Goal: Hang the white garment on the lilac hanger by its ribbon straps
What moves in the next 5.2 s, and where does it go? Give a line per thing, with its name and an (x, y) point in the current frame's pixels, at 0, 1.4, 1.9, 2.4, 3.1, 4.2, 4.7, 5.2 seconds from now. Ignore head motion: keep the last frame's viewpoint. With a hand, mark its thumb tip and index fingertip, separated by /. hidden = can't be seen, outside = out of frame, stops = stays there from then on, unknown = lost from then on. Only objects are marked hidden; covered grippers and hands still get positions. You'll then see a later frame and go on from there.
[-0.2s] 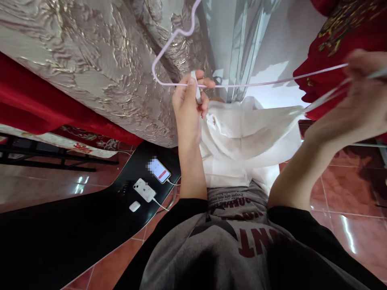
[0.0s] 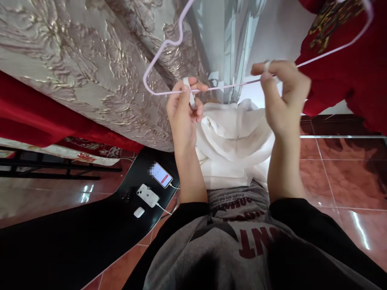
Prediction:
lilac clothes hanger: (239, 85) (237, 86) (235, 89) (236, 80) (233, 91) (238, 85) stops
left hand: (188, 85)/(196, 83) (176, 79)/(179, 79) (176, 78)/(175, 77) (190, 85)/(191, 83) (74, 73)/(120, 18) (181, 77)/(197, 80) (188, 79)/(200, 82) (188, 80)/(199, 83)
right hand: (264, 77)/(252, 71) (273, 95)/(279, 77) (313, 48)/(322, 10) (244, 86)/(242, 79) (242, 104)/(233, 92) (277, 94)/(277, 86) outside (378, 77)/(386, 58)

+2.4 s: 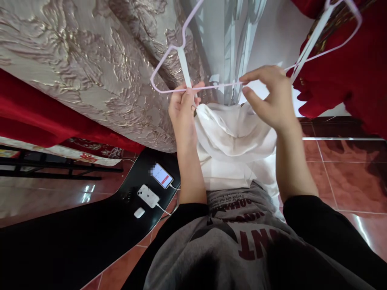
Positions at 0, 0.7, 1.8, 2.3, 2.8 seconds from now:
lilac clothes hanger: (236, 83) (233, 93) (237, 88) stops
left hand: (191, 87)/(192, 86) (80, 76)/(125, 26) (182, 80)/(197, 83) (188, 81)/(200, 85) (189, 82)/(199, 86)
right hand: (243, 89)/(241, 82) (241, 106)/(232, 95) (276, 96)/(276, 88) (347, 3)/outside (373, 80)/(382, 62)

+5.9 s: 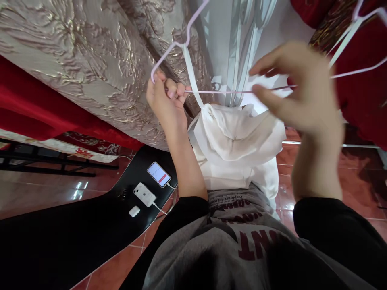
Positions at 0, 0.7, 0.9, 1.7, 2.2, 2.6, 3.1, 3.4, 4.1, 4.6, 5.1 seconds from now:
left hand: (155, 76)/(158, 81) (204, 98)/(210, 107) (197, 94)/(203, 102) (171, 86)/(172, 75) (168, 80)/(187, 87) (167, 80)/(188, 86) (172, 80)/(192, 87) (174, 78)/(190, 87) (163, 98)/(160, 77) (131, 25)/(155, 41) (166, 80)/(183, 90)
right hand: (256, 88)/(253, 76) (245, 99)/(241, 96) (244, 102)/(240, 98) (237, 111)/(233, 93) (281, 97)/(300, 60) (303, 86)/(330, 56) unknown

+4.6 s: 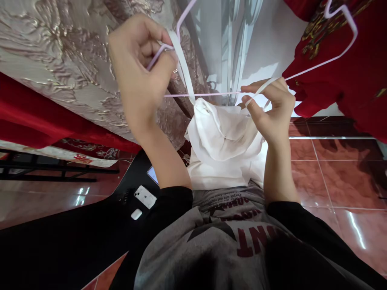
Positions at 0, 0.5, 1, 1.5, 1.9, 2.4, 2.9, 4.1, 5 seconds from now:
lilac clothes hanger: (233, 93) (235, 89) (233, 93) (236, 84) (231, 93) (229, 93) (231, 88) (234, 92) (236, 92)
white garment with ribbon straps: (225, 145) (231, 145) (233, 145) (235, 145) (229, 147) (228, 143) (228, 144) (236, 143) (228, 143)
left hand: (118, 28)/(144, 43) (159, 82)/(176, 91) (156, 80)/(171, 90) (168, 85)/(184, 85) (179, 86)/(193, 87) (113, 63)/(158, 44) (179, 81)/(196, 83) (179, 80)/(190, 74) (168, 43)/(167, 44)
right hand: (244, 99)/(241, 93) (294, 84)/(303, 69) unknown

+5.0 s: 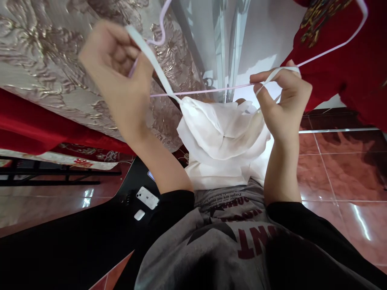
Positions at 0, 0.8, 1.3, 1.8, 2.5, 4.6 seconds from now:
lilac clothes hanger: (230, 88) (228, 84) (224, 86) (225, 79) (228, 89) (224, 85)
white garment with ribbon straps: (224, 143) (230, 141) (233, 140) (230, 143) (228, 142) (231, 141)
left hand: (150, 37)/(150, 39) (151, 79)/(166, 86) (146, 79)/(162, 85) (159, 76)/(173, 83) (23, 67)/outside (172, 78)/(183, 80)

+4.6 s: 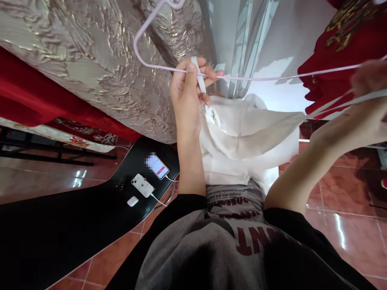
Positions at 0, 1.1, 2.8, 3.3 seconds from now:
lilac clothes hanger: (245, 79) (248, 82) (243, 69) (248, 80)
left hand: (190, 63)/(204, 67) (157, 16)/(148, 14) (183, 67)/(191, 68) (134, 58)/(155, 29)

